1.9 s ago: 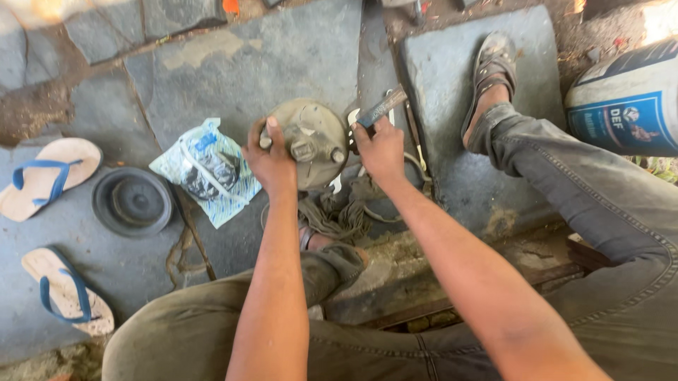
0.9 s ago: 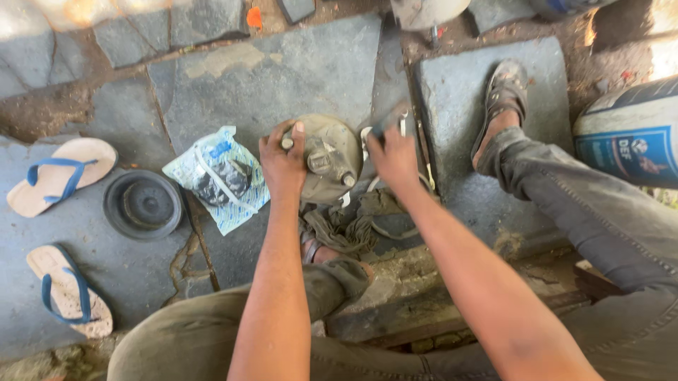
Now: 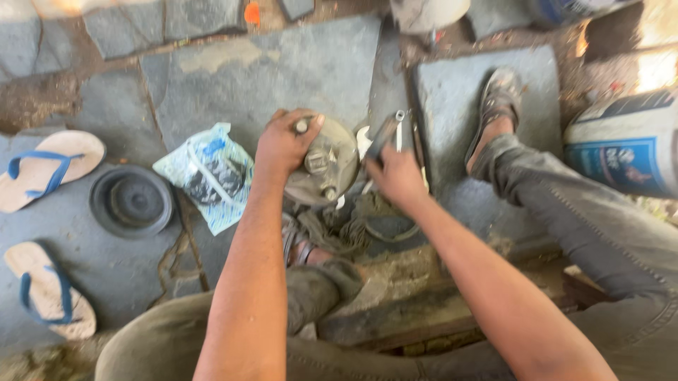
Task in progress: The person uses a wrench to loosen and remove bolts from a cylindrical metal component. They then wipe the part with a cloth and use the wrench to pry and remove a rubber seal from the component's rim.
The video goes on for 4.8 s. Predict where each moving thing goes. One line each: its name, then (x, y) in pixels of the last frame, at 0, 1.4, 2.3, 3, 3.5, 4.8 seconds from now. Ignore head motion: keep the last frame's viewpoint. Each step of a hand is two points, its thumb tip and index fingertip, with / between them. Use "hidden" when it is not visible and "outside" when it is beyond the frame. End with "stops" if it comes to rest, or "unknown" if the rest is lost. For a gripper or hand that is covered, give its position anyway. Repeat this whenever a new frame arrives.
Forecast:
flat metal bar tool: (380, 142) (376, 161) (392, 154) (402, 138) (398, 173) (378, 165)
left hand: (321, 120)/(313, 114) (326, 120)/(319, 111) (326, 116)/(318, 109) (326, 115)/(316, 108) (325, 114)/(316, 107) (300, 151)/(272, 139)
right hand: (367, 155)/(374, 152) (367, 169)/(376, 163) (372, 160)/(382, 165) (375, 157)/(378, 165) (372, 164)/(375, 172) (368, 160)/(366, 157)

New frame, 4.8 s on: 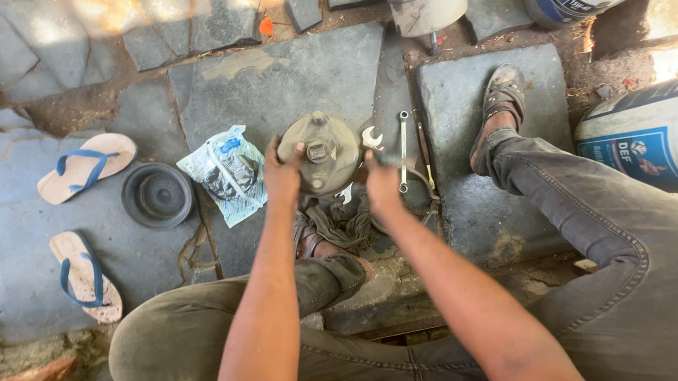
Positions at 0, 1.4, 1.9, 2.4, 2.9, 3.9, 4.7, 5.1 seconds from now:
flat metal bar tool: (375, 161) (386, 160) (394, 138) (375, 142) (388, 152) (386, 154) (383, 120) (376, 126)
left hand: (300, 145)/(276, 137) (300, 117)/(281, 119) (302, 121)/(281, 121) (301, 121)/(284, 120) (299, 117)/(282, 120) (295, 117)/(280, 122) (299, 124)/(280, 127) (298, 122)/(282, 124)
right hand: (365, 156)/(364, 154) (362, 161)/(372, 171) (370, 153)/(374, 156) (359, 157)/(372, 163) (367, 159)/(363, 164) (359, 167)/(361, 171) (366, 140)/(377, 147) (361, 140)/(367, 140)

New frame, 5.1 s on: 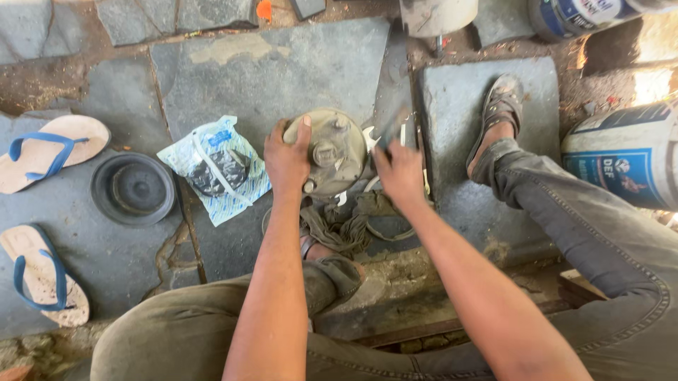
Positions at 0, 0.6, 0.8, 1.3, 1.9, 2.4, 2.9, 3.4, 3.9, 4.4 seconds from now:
flat metal bar tool: (390, 131) (395, 135) (405, 120) (400, 139) (385, 124) (393, 125) (386, 155) (395, 112) (425, 130) (395, 147)
left hand: (308, 123)/(287, 122) (311, 119)/(288, 117) (310, 122)/(292, 119) (309, 118)/(289, 116) (312, 119)/(290, 117) (310, 122)/(287, 119) (313, 114)/(286, 112) (286, 135)/(293, 139) (261, 127)/(275, 123) (298, 122)/(288, 121)
right hand: (373, 145)/(379, 146) (376, 149)/(383, 150) (382, 135)/(384, 136) (377, 162)/(378, 169) (373, 150)/(382, 153) (377, 144)/(389, 148) (370, 168)/(370, 175) (378, 134)/(376, 135) (395, 147)/(394, 153) (374, 166)/(385, 170)

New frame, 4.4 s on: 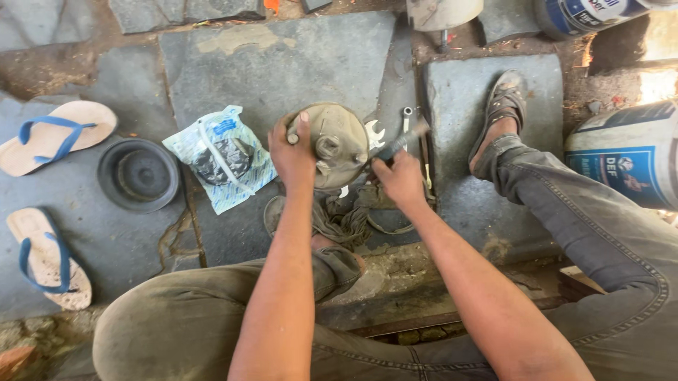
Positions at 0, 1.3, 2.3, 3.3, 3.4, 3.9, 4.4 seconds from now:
flat metal bar tool: (398, 143) (405, 131) (399, 132) (392, 152) (395, 154) (383, 152) (393, 114)
right hand: (377, 161)/(388, 165) (381, 144)/(385, 142) (380, 154)/(380, 153) (369, 167)/(368, 167) (370, 170)/(368, 172) (359, 168)/(366, 164) (374, 126)/(387, 132)

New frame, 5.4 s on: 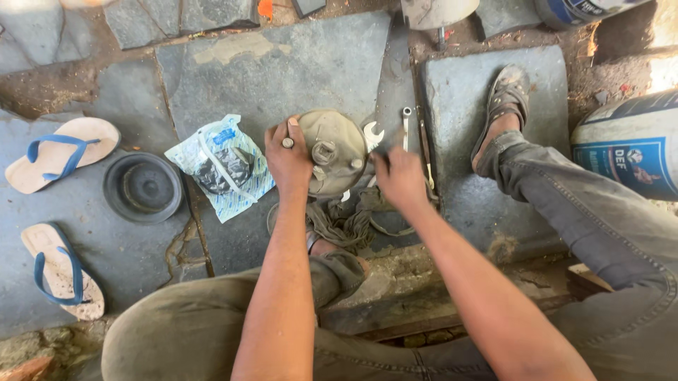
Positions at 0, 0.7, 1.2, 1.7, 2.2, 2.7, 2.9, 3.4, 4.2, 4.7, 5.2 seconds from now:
flat metal bar tool: (389, 144) (379, 115) (386, 156) (383, 136) (361, 100) (395, 114) (398, 157) (388, 138) (410, 149) (373, 198) (367, 215)
left hand: (293, 120)/(296, 114) (312, 111)/(317, 109) (319, 112)/(318, 113) (323, 115)/(321, 115) (324, 113)/(323, 113) (320, 109)/(319, 108) stops
right hand: (373, 149)/(384, 143) (367, 128)/(378, 127) (372, 159)/(382, 152) (370, 150)/(381, 131) (348, 116)/(358, 118) (372, 128)/(388, 135) (375, 159)/(385, 160) (369, 141)/(373, 151) (397, 166)/(405, 160) (362, 206)/(383, 173) (361, 224)/(385, 185)

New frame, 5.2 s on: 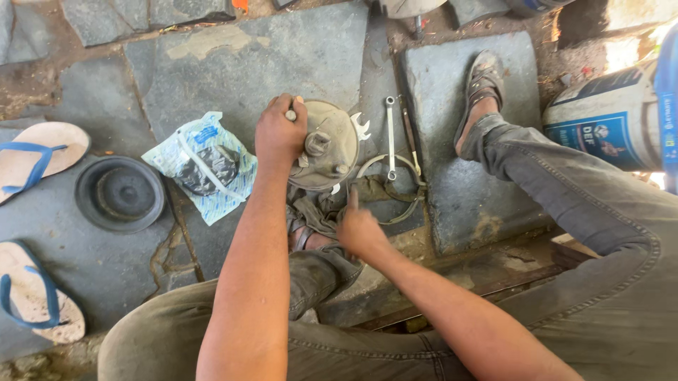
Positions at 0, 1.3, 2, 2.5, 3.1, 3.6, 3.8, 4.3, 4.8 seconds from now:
round metal brake chamber housing: (319, 145) (318, 147) (309, 150) (308, 148) (305, 142) (305, 144) (304, 145) (307, 147) (309, 139)
flat metal bar tool: (353, 210) (376, 188) (361, 187) (364, 180) (357, 162) (353, 163) (354, 183) (347, 182) (350, 194)
left hand: (299, 101)/(294, 108) (301, 102)/(297, 106) (318, 105)/(311, 105) (319, 116)/(303, 95) (266, 112)/(264, 122) (271, 110)/(267, 113) (272, 112)/(267, 114) (272, 112)/(269, 113) (275, 107)/(270, 110)
right hand: (348, 218)/(368, 178) (376, 194)/(383, 159) (363, 201)/(364, 156) (362, 195)/(363, 160) (353, 176)/(354, 142) (349, 183)/(358, 139) (355, 203)/(362, 163) (342, 200)/(360, 160) (346, 214)/(361, 174)

